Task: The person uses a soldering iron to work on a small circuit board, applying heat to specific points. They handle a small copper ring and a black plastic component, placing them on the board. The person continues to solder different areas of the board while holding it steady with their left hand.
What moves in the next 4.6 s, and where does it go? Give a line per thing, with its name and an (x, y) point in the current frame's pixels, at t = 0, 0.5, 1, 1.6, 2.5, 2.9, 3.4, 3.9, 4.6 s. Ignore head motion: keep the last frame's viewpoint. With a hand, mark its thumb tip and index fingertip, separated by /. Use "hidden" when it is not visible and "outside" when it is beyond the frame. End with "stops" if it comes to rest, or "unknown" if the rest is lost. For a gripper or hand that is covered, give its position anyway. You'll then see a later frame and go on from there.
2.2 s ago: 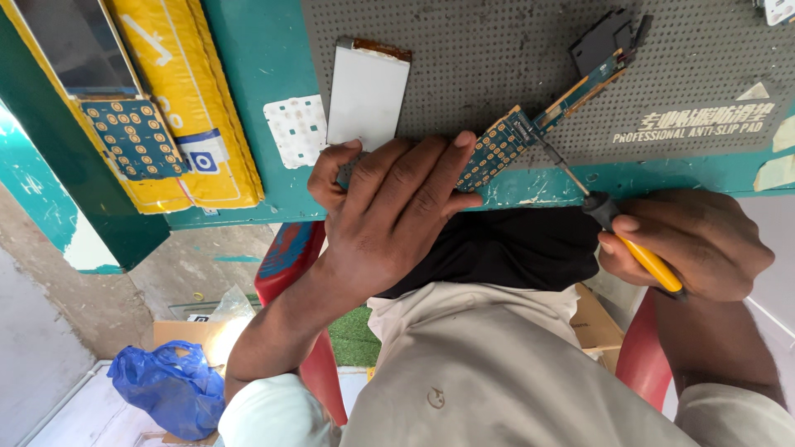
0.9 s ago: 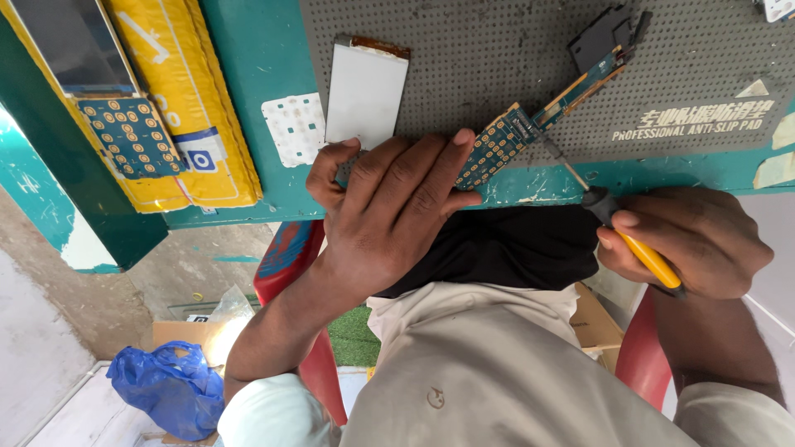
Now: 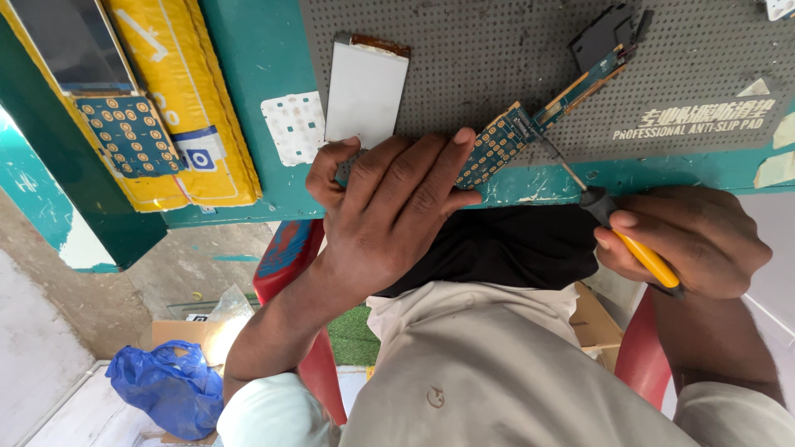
yellow and black soldering iron: (600, 206) (602, 205) (598, 209) (603, 207) (603, 208) (603, 208) (604, 207) (606, 207) (619, 208)
right hand: (598, 223)/(624, 218) (598, 223)/(628, 217) (595, 226)/(623, 220) (601, 221)/(630, 217) (602, 222)/(627, 218) (602, 221)/(630, 217) (604, 219)/(630, 217) (605, 222)/(634, 218) (622, 219)/(650, 217)

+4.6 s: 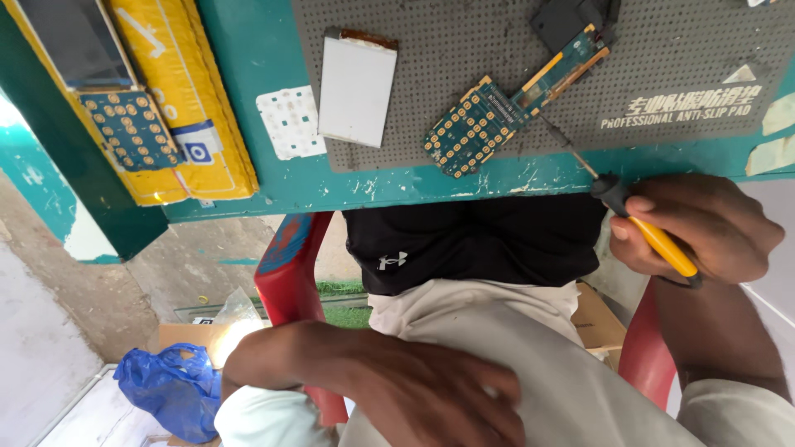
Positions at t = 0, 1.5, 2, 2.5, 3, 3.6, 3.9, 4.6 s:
yellow and black soldering iron: (611, 194) (623, 183) (622, 184) (620, 184) (627, 187) (622, 185) (621, 183) (724, 177)
blue phone circuit board with black plastic end: (515, 106) (515, 106) (515, 106) (517, 96) (518, 102) (513, 101) (512, 99) (536, 93)
left hand: outside/(468, 446) (489, 200)/(464, 152) (475, 177)/(427, 108) (475, 170)/(424, 117) (467, 167)/(429, 117) (466, 167)/(424, 115) (467, 167)/(426, 111) (561, 130)/(544, 87)
right hand: (615, 205)/(641, 201) (625, 197)/(657, 188) (622, 199)/(654, 190) (621, 198)/(652, 190) (630, 203)/(663, 193) (625, 197)/(657, 190) (626, 200)/(659, 190) (697, 229)/(702, 204)

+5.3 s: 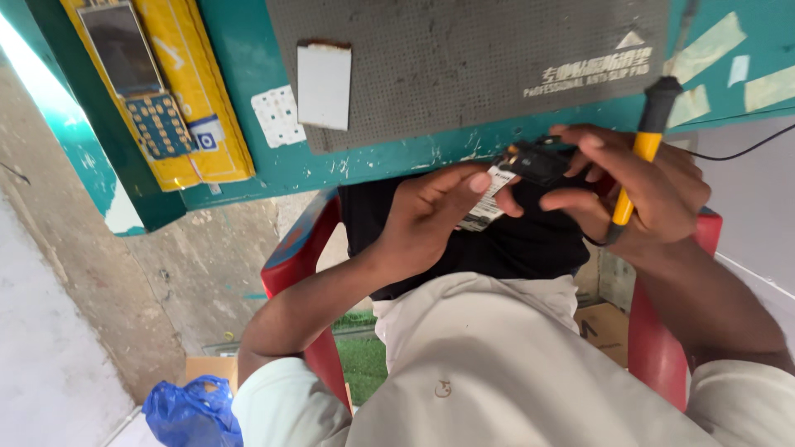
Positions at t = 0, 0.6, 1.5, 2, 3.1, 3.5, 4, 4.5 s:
yellow and black soldering iron: (658, 106) (646, 130) (622, 147) (635, 142) (635, 137) (597, 142) (570, 144) (554, 130)
blue phone circuit board with black plastic end: (509, 181) (500, 192) (500, 202) (501, 199) (493, 211) (489, 189) (487, 205) (484, 198)
left hand: (480, 183)/(512, 182) (482, 201)/(508, 189) (493, 212)/(502, 187) (491, 212)/(495, 182) (470, 215)/(479, 192) (487, 205)/(472, 172) (495, 220)/(469, 198) (497, 213)/(478, 196)
right hand: (548, 200)/(588, 144) (523, 199)/(561, 170) (522, 206)/(539, 180) (522, 200)/(553, 176) (548, 210)/(578, 175) (532, 211)/(554, 188) (531, 206)/(540, 188) (508, 183)/(521, 165)

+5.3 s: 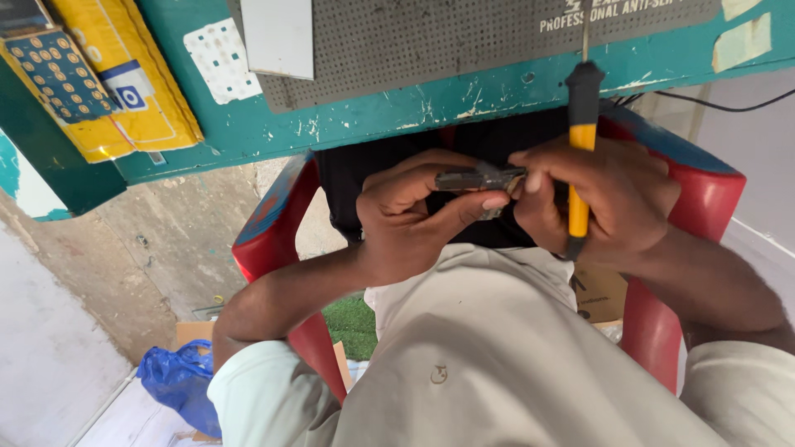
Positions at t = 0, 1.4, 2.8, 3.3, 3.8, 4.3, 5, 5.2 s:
yellow and black soldering iron: (584, 93) (580, 104) (594, 100) (590, 93) (601, 89) (612, 94) (625, 111) (622, 107)
blue phone circuit board with black plastic end: (479, 185) (486, 186) (490, 184) (495, 181) (488, 189) (494, 208) (483, 208) (498, 206)
left hand: (493, 205)/(491, 185) (496, 204)/(488, 183) (486, 194)/(489, 172) (495, 197)/(494, 170) (491, 196)/(491, 169) (487, 205)/(505, 189) (478, 193)/(522, 126) (499, 239)/(520, 130)
right hand: (530, 166)/(534, 154) (527, 175)/(530, 149) (517, 167)/(538, 141) (526, 161)/(543, 143) (538, 163)/(555, 152) (544, 171)/(557, 158) (538, 179)/(556, 172) (538, 175)/(556, 165)

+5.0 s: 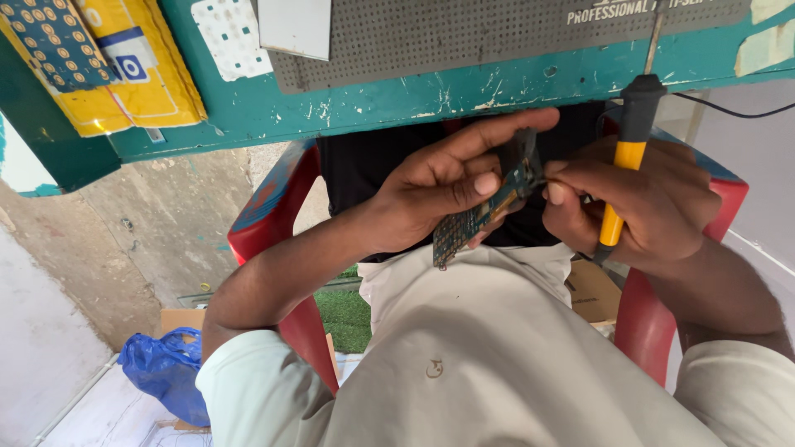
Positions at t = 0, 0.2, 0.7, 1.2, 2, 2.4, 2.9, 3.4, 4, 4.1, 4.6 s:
yellow and black soldering iron: (640, 107) (636, 103) (668, 113) (655, 143) (575, 197) (570, 201) (566, 206) (582, 236) (585, 222) (584, 222) (577, 214)
blue phone circuit board with black plastic end: (493, 202) (507, 200) (508, 159) (460, 153) (445, 155) (446, 153) (450, 151) (453, 142) (438, 148) stops
left hand: (491, 186)/(533, 121) (510, 233)/(531, 124) (497, 193)/(526, 135) (440, 140)/(489, 170) (424, 123)/(475, 173) (425, 124)/(450, 190) (434, 134)/(465, 177) (468, 177)/(453, 98) (479, 175)/(423, 89) (479, 174)/(423, 90) (475, 164)/(416, 91)
right hand: (548, 174)/(568, 167) (548, 171)/(568, 160) (579, 176)/(593, 167) (618, 272)/(695, 189) (589, 227)/(592, 205) (580, 225)/(584, 206) (573, 232)/(578, 213) (590, 260)/(590, 243) (591, 236)/(595, 227) (588, 237)/(594, 226) (587, 228)/(591, 222)

